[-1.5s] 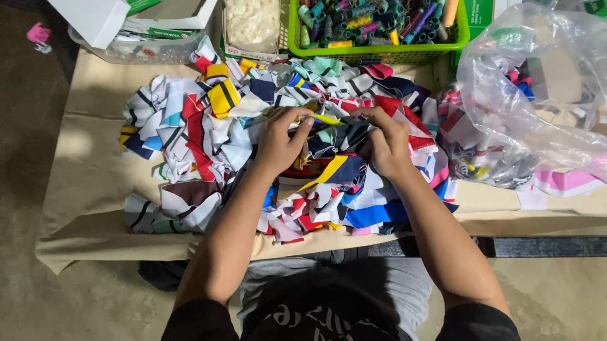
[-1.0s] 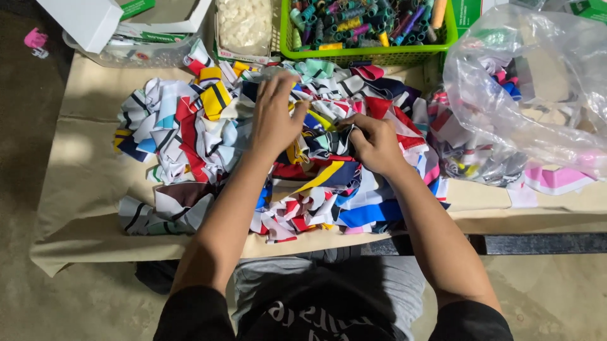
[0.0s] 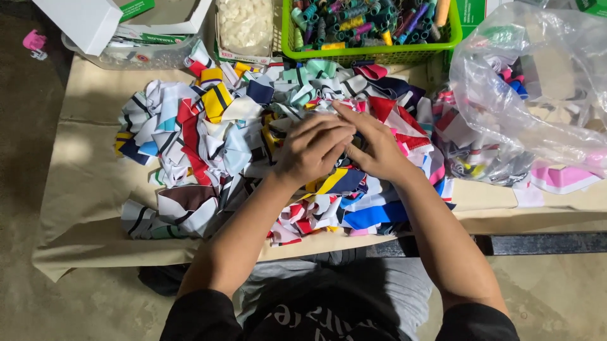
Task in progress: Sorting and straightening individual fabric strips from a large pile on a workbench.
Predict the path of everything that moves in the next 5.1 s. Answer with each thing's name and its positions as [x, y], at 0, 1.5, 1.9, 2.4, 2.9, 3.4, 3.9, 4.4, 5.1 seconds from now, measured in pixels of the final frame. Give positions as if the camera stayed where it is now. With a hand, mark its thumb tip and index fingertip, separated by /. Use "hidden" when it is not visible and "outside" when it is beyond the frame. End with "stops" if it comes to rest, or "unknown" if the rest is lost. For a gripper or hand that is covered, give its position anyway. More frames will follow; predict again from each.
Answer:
white fabric strip with black stripe: hidden [323, 116] [311, 106] [312, 120] [313, 121] [324, 117] [313, 119] [331, 130] [371, 92]
left hand: [352, 138]/[356, 132] [320, 124]/[324, 104] [321, 110]/[322, 106] [341, 125]/[341, 108] [328, 115]/[318, 126] [314, 104]/[307, 108] [306, 110]/[298, 116] [295, 115]/[294, 122] [328, 147]/[339, 150]
right hand: [336, 145]/[332, 110] [369, 125]/[361, 124] [364, 119]/[367, 100] [339, 136]/[347, 106] [339, 142]/[340, 141] [342, 137]/[348, 142] [353, 122]/[344, 124] [344, 123]/[334, 129] [368, 125]/[364, 79]

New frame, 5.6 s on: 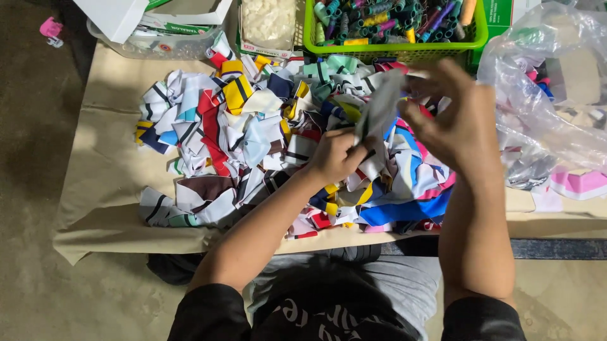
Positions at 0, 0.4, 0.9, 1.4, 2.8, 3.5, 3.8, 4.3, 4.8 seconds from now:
white fabric strip with black stripe: [377, 116] [330, 115] [347, 124] [322, 140] [342, 141] [339, 132] [342, 128] [334, 126] [344, 134]
left hand: [370, 144]/[352, 158] [352, 127]/[350, 135] [362, 126]/[379, 98] [296, 132]/[286, 146] [333, 131]/[336, 131] [301, 110]/[305, 118] [308, 113]/[315, 109] [310, 132]/[317, 132] [342, 128]/[343, 128]
right hand: [404, 105]/[407, 77] [363, 124]/[361, 110] [375, 143]/[371, 140] [349, 147]/[350, 147] [346, 135]/[344, 116] [364, 135]/[361, 131] [365, 128]/[363, 127] [357, 131]/[356, 127] [361, 134]/[356, 128]

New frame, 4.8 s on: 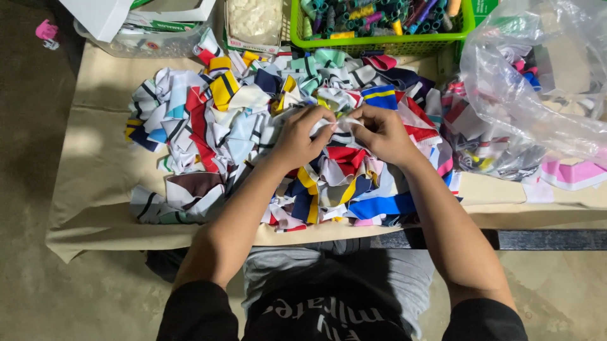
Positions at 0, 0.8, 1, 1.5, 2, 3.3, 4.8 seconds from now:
white fabric strip with black stripe: [334, 128] [329, 129] [330, 132] [318, 131] [327, 118] [325, 133] [366, 108]
left hand: [332, 122]/[333, 122] [318, 121]/[325, 126] [314, 126]/[320, 132] [292, 113]/[295, 119] [308, 107]/[311, 110] [332, 127]/[335, 124] [336, 138]/[329, 135]
right hand: [351, 127]/[346, 122] [341, 129]/[337, 105] [342, 127]/[339, 119] [331, 136]/[329, 116] [343, 116]/[344, 114] [341, 118]/[341, 113] [442, 72]/[439, 67]

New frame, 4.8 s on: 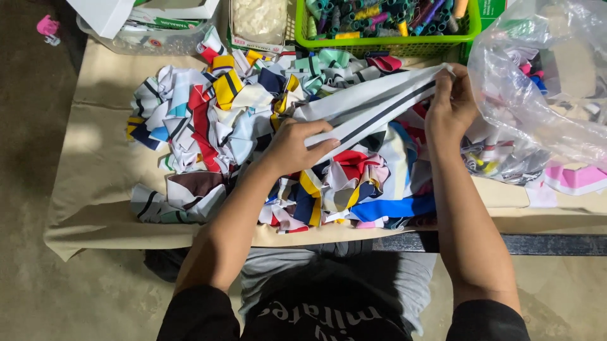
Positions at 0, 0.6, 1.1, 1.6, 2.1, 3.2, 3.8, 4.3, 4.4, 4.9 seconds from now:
white fabric strip with black stripe: [370, 109] [366, 84] [365, 82] [345, 82] [287, 104] [316, 109] stops
left hand: [339, 139]/[332, 136] [279, 97]/[279, 93] [270, 96]/[267, 95] [248, 82]/[244, 70] [197, 68]/[191, 60] [346, 117]/[346, 118] [352, 125]/[353, 118] [345, 128]/[355, 123] [345, 125]/[357, 124] [345, 120]/[348, 123]
right hand: [446, 74]/[444, 69] [477, 70]/[469, 80] [482, 72]/[477, 81] [450, 70]/[448, 76] [372, 102]/[374, 104] [352, 116]/[357, 112] [355, 113]/[351, 114] [354, 110]/[355, 107] [356, 108]/[355, 107] [359, 112]/[356, 111]

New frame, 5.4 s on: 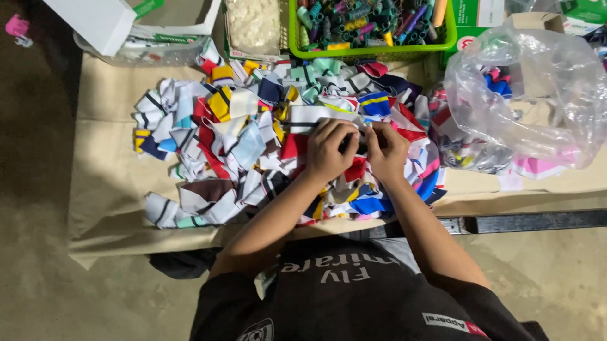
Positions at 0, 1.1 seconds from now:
left hand: [356, 132]/[356, 137] [144, 153]/[149, 148]

